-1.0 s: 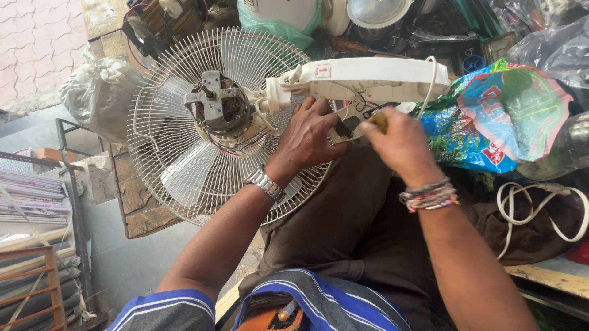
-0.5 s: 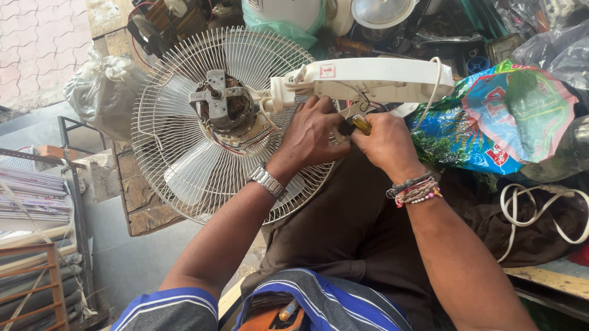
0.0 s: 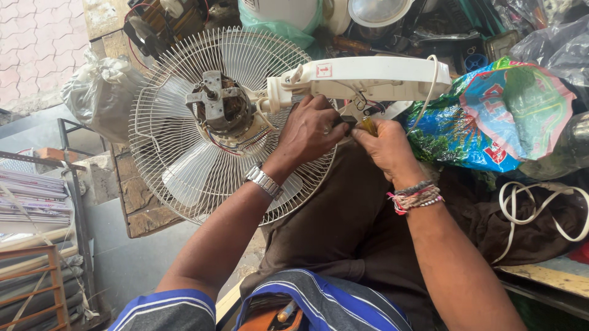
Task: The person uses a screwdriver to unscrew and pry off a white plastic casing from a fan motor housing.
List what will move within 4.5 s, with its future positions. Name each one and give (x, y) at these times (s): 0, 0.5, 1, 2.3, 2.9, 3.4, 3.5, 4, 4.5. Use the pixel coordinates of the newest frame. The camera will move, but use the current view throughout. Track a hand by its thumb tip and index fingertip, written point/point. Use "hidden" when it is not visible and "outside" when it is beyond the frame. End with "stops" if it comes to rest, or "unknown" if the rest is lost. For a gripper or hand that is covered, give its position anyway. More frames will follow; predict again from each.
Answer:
yellow-handled screwdriver: (367, 126) (487, 107) (471, 87) (407, 111) (431, 130) (367, 110) (365, 106) (366, 120) (365, 115)
colorful printed plastic bag: (494, 118) (495, 109) (490, 89) (500, 76) stops
small black capacitor with wires: (348, 121) (342, 115) (342, 116) (339, 112) (339, 107) (338, 103) (339, 103) (337, 107) (331, 106)
white plastic cover plate: (377, 116) (367, 119) (367, 119) (367, 119) (367, 119) (367, 119) (367, 119) (344, 136) (345, 140)
left hand: (345, 128)/(335, 122) (340, 115)/(333, 108) (340, 114)/(333, 107) (337, 111)/(331, 108) (333, 104)/(329, 89) (334, 104)/(333, 97) (339, 109)/(333, 96) (336, 111)/(333, 94) (326, 103)/(331, 92)
right hand: (354, 130)/(354, 131) (475, 112)/(484, 111) (471, 92)/(480, 89) (403, 118)/(407, 111) (418, 122)/(420, 118) (347, 108)/(349, 93) (347, 104)/(349, 93) (343, 121)/(351, 107) (340, 119)/(345, 104)

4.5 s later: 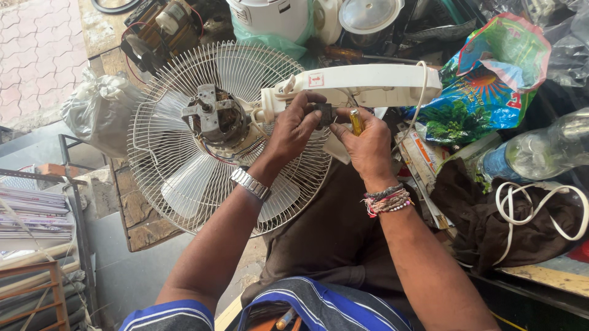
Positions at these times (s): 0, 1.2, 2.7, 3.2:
yellow-handled screwdriver: (356, 121) (361, 124) (367, 107) (369, 110)
small black capacitor with wires: (323, 114) (323, 115) (345, 132) (347, 135)
left hand: (317, 112)/(322, 100) (319, 113)/(320, 100) (330, 123)/(325, 113) (338, 129)/(343, 90)
right hand: (332, 126)/(337, 112) (342, 126)/(347, 116) (351, 104)/(362, 93) (352, 110)/(360, 106)

